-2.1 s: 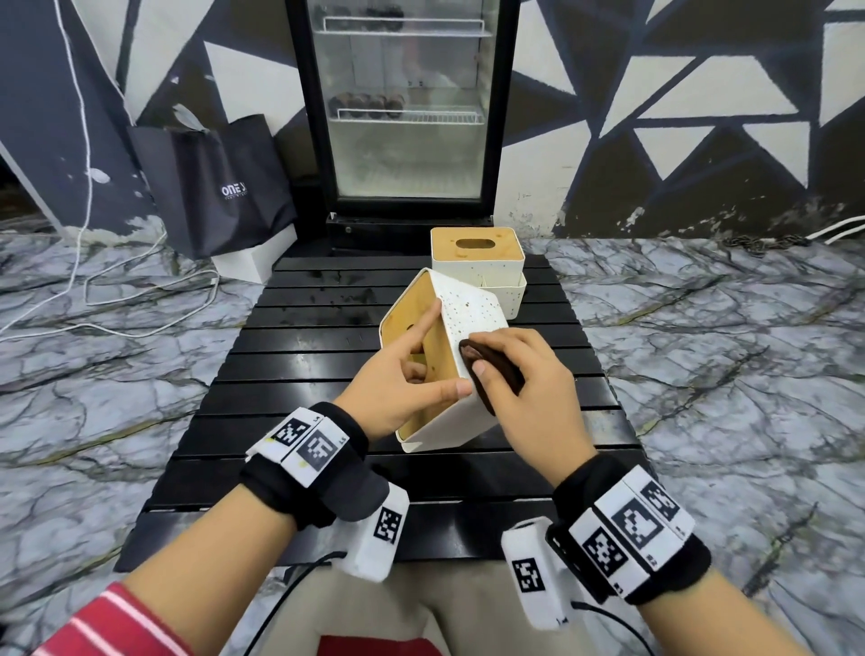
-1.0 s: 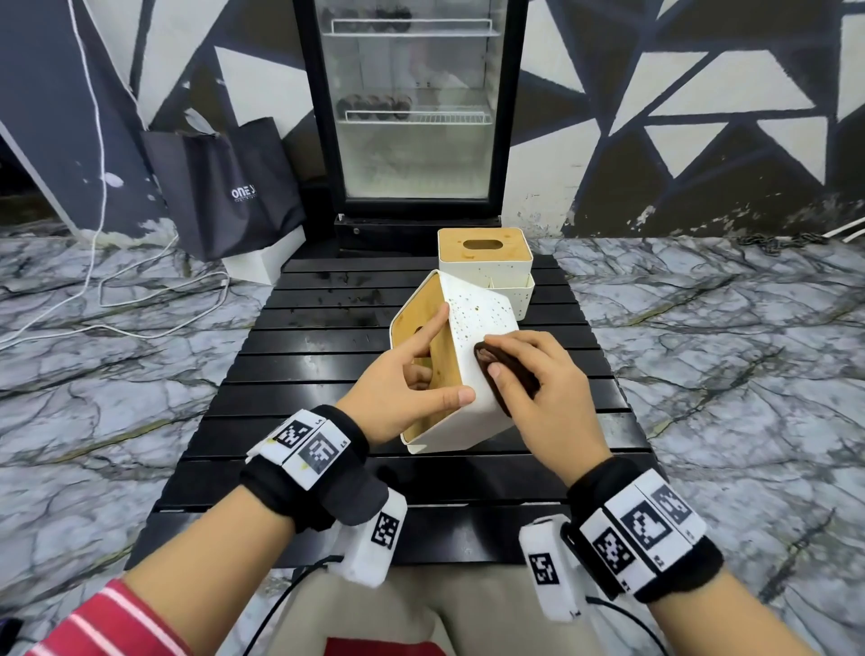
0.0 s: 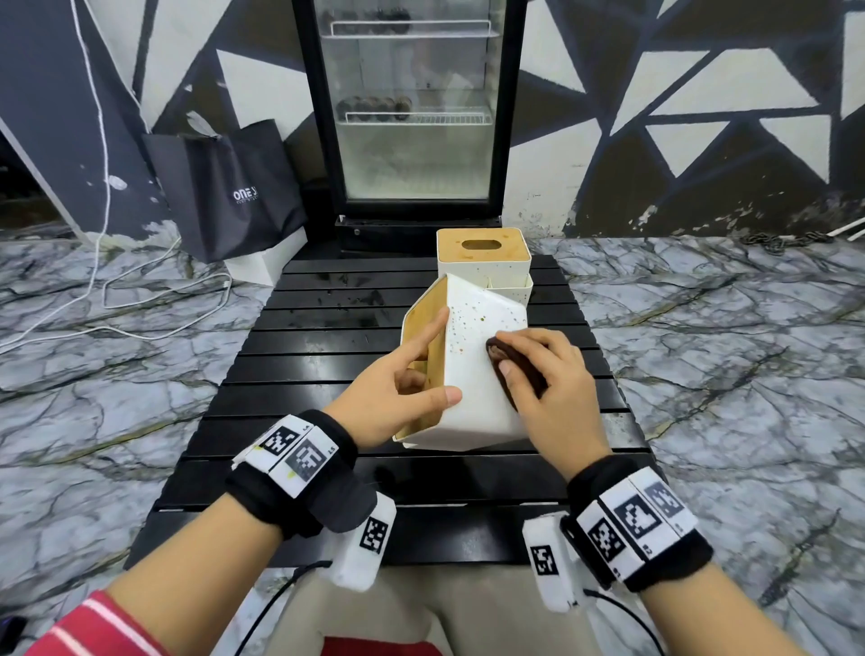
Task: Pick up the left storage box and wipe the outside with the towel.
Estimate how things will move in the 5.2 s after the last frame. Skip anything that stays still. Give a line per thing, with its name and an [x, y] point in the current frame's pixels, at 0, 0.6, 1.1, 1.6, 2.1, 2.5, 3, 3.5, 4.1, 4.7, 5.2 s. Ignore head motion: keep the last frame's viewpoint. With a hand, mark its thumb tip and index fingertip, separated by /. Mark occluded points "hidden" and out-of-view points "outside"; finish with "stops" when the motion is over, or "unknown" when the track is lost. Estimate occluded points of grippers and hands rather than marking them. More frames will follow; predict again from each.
white storage box with wooden lid: [465, 363] [467, 362] [465, 362] [464, 363] [453, 364] [452, 363] [457, 363] [468, 359] [466, 362] [443, 359] [442, 358]
dark brown towel: [516, 365] [510, 332] [504, 314] [488, 302] [479, 353] [478, 348] [483, 326] [487, 289] [483, 302] [474, 373] [468, 372]
left hand: [464, 394]/[451, 306] [467, 396]/[460, 307] [467, 396]/[460, 307] [468, 398]/[459, 307] [474, 390]/[454, 303] [472, 387]/[452, 301] [482, 388]/[454, 299] [478, 391]/[459, 303] [475, 387]/[459, 301] [467, 385]/[442, 299] [459, 387]/[446, 302]
right hand: [503, 360]/[495, 335] [501, 332]/[495, 307] [496, 316]/[489, 290] [480, 301]/[473, 276] [469, 355]/[456, 323] [468, 350]/[453, 319] [474, 322]/[463, 297] [477, 286]/[470, 262] [471, 293]/[462, 275] [464, 369]/[453, 341] [458, 369]/[445, 339]

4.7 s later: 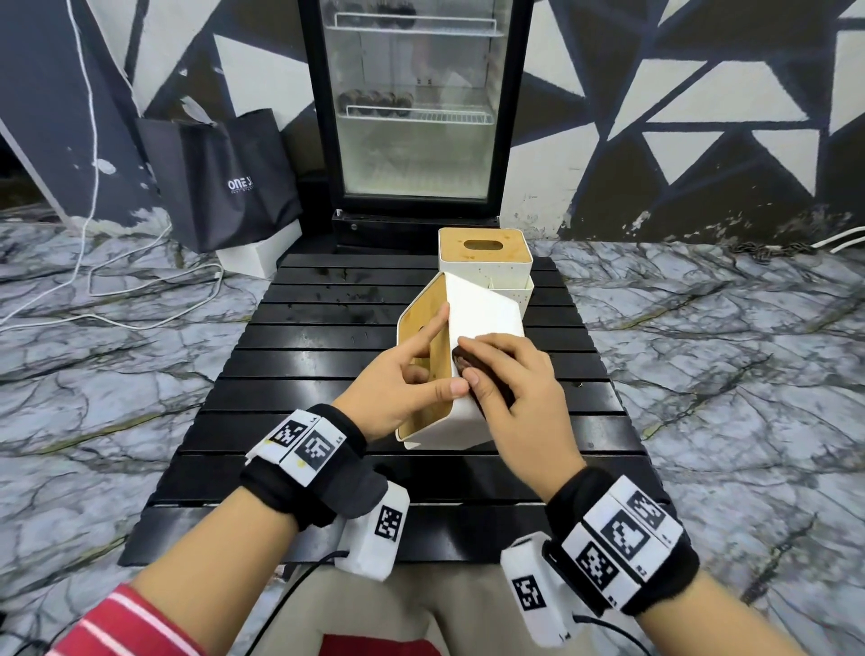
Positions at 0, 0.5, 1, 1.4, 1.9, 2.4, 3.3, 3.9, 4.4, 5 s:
white storage box with wooden lid: [451, 360] [451, 359] [460, 357] [467, 362] [472, 361] [468, 361] [468, 357] [437, 388] [423, 415] [467, 414]
dark brown towel: [482, 375] [477, 374] [491, 394] [526, 353] [492, 298] [491, 335] [515, 331] [512, 344] [467, 397] [516, 342]
left hand: [476, 387]/[451, 300] [469, 388]/[455, 302] [463, 394]/[452, 306] [463, 403]/[461, 312] [468, 402]/[469, 309] [466, 393]/[467, 305] [447, 390]/[451, 307] [394, 410]/[410, 330] [449, 444]/[406, 311] [449, 446]/[417, 335]
right hand: [473, 370]/[462, 342] [468, 370]/[455, 340] [484, 387]/[470, 357] [516, 342]/[505, 320] [482, 297]/[470, 272] [480, 341]/[467, 310] [506, 329]/[492, 302] [495, 339]/[476, 309] [462, 382]/[440, 353] [504, 339]/[496, 319]

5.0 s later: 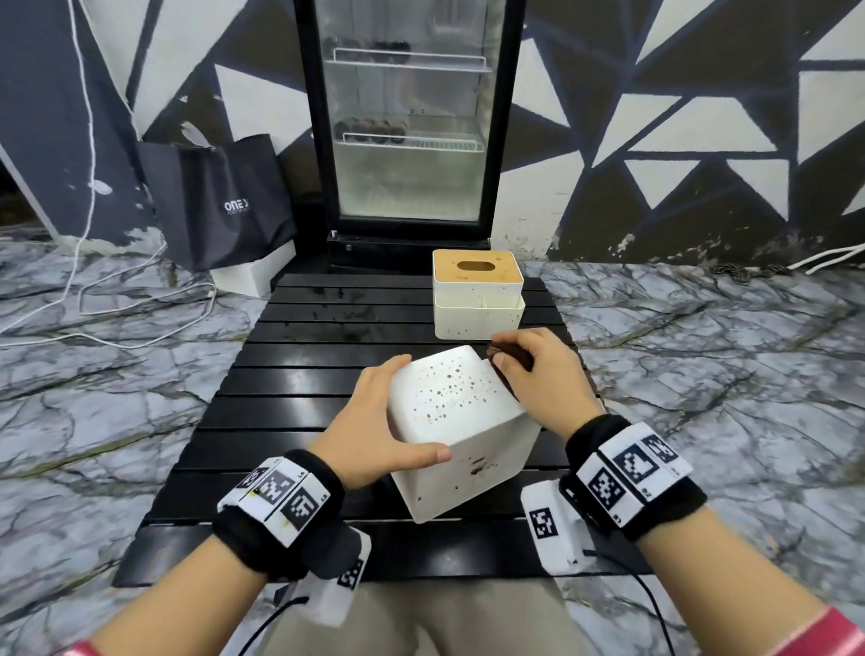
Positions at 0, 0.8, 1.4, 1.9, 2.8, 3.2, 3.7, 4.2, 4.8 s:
white storage box with wooden lid: [464, 429] [464, 430] [463, 429] [466, 430] [462, 444] [452, 439] [434, 415] [426, 410] [418, 410]
dark brown towel: [510, 358] [534, 388] [513, 382] [519, 368] [505, 366] [501, 355] [483, 353] [479, 357] [456, 357]
left hand: [448, 458]/[415, 352] [446, 460]/[421, 356] [445, 459]/[422, 355] [446, 458]/[420, 356] [450, 446]/[436, 383] [438, 409]/[431, 358] [416, 383]/[425, 334] [415, 369]/[429, 325] [420, 362]/[429, 322]
right hand: [498, 355]/[490, 337] [520, 383]/[508, 357] [504, 378]/[492, 352] [507, 365]/[494, 343] [498, 365]/[483, 342] [491, 356]/[475, 334] [476, 353]/[465, 328] [470, 357]/[456, 331] [446, 356]/[430, 332]

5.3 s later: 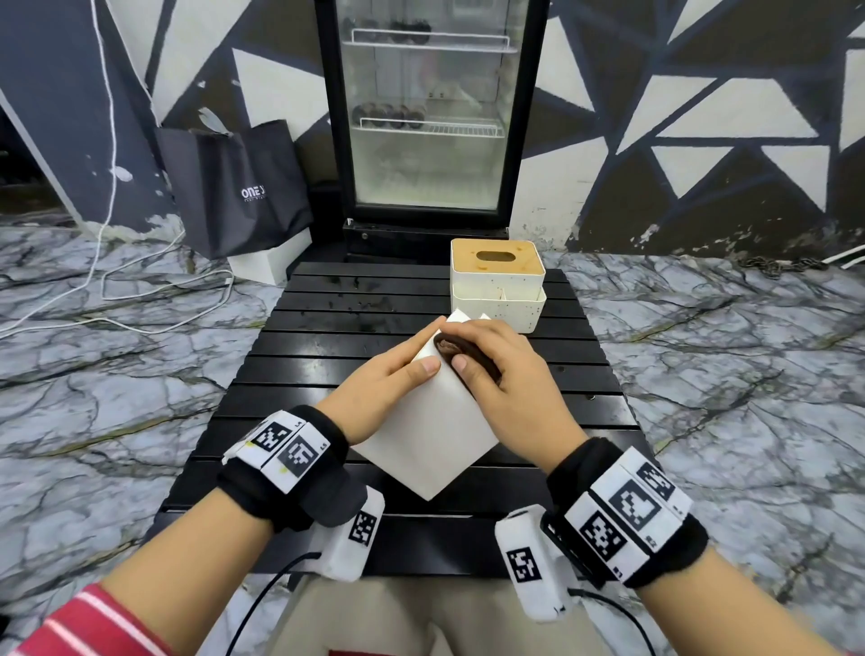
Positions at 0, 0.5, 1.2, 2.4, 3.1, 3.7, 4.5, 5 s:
white storage box with wooden lid: [435, 408] [443, 412] [443, 411] [437, 397] [436, 403] [456, 409] [452, 412] [445, 396]
dark brown towel: [466, 354] [482, 336] [484, 330] [497, 355] [480, 323] [493, 330] [485, 342] [492, 341]
left hand: [444, 359]/[451, 314] [440, 365]/[457, 321] [442, 364]/[460, 321] [434, 347]/[454, 312] [438, 348]/[458, 313] [455, 338]/[477, 313] [458, 325]/[483, 312] [429, 322]/[455, 307]
right hand: [457, 359]/[438, 328] [475, 337]/[460, 309] [476, 331]/[463, 303] [488, 357]/[473, 329] [471, 325]/[456, 299] [486, 331]/[469, 303] [477, 341]/[461, 308] [484, 336]/[467, 311]

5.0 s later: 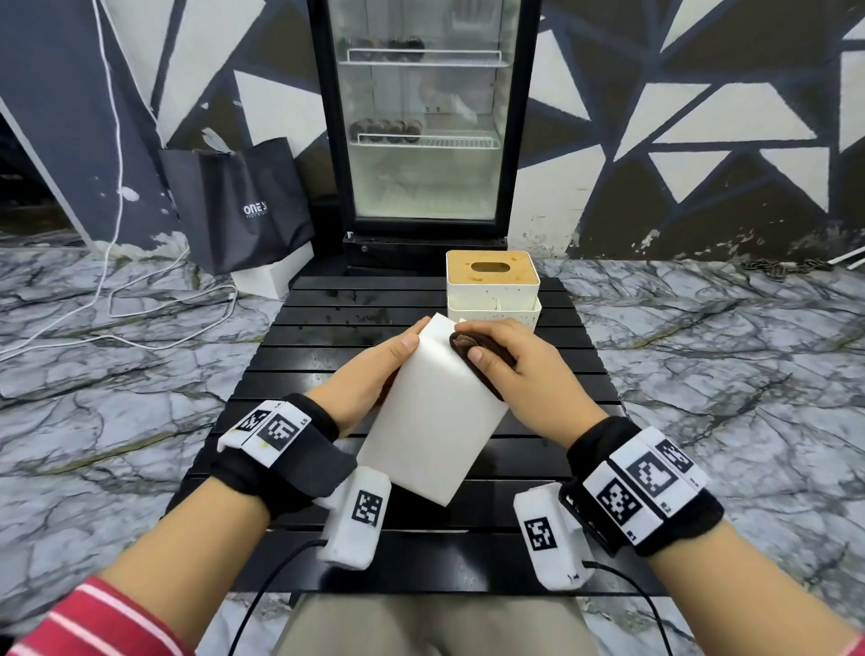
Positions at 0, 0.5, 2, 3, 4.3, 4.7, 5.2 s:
white storage box with wooden lid: [435, 410] [414, 400] [417, 399] [443, 396] [435, 418] stops
dark brown towel: [480, 354] [478, 335] [489, 353] [515, 350] [499, 357] [494, 362] [487, 376]
left hand: [417, 336]/[444, 321] [377, 327]/[410, 317] [443, 401]/[421, 327] [428, 394]/[416, 324] [409, 425]/[394, 349] [415, 423]/[401, 365] [415, 423]/[402, 364]
right hand: [472, 349]/[454, 324] [468, 333]/[453, 319] [486, 345]/[472, 322] [508, 343]/[494, 321] [487, 360]/[477, 334] [485, 366]/[470, 341] [479, 378]/[459, 354]

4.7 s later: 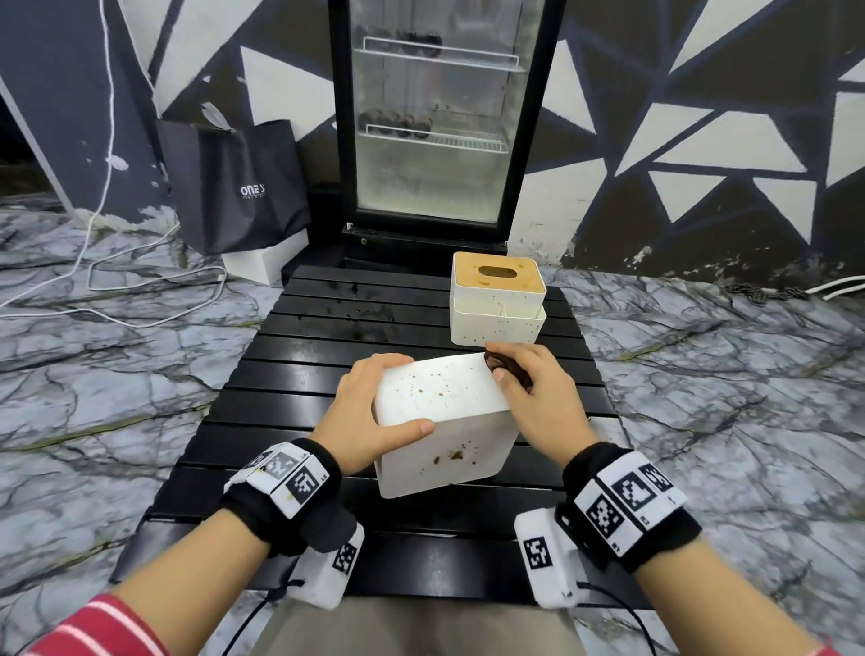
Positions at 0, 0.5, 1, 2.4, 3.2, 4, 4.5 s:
white storage box with wooden lid: [447, 421] [442, 420] [432, 421] [427, 422] [441, 418] stops
dark brown towel: [508, 369] [501, 384] [461, 377] [456, 370] [484, 373] [468, 403] [465, 399]
left hand: [429, 427]/[415, 366] [429, 427]/[416, 365] [430, 428]/[416, 365] [434, 429]/[418, 367] [440, 438]/[427, 369] [439, 413]/[442, 362] [438, 415]/[445, 361]
right hand: [500, 373]/[485, 347] [493, 385]/[474, 359] [470, 381]/[453, 360] [463, 380]/[445, 354] [481, 379]/[465, 354] [464, 408]/[448, 387] [460, 402]/[440, 385]

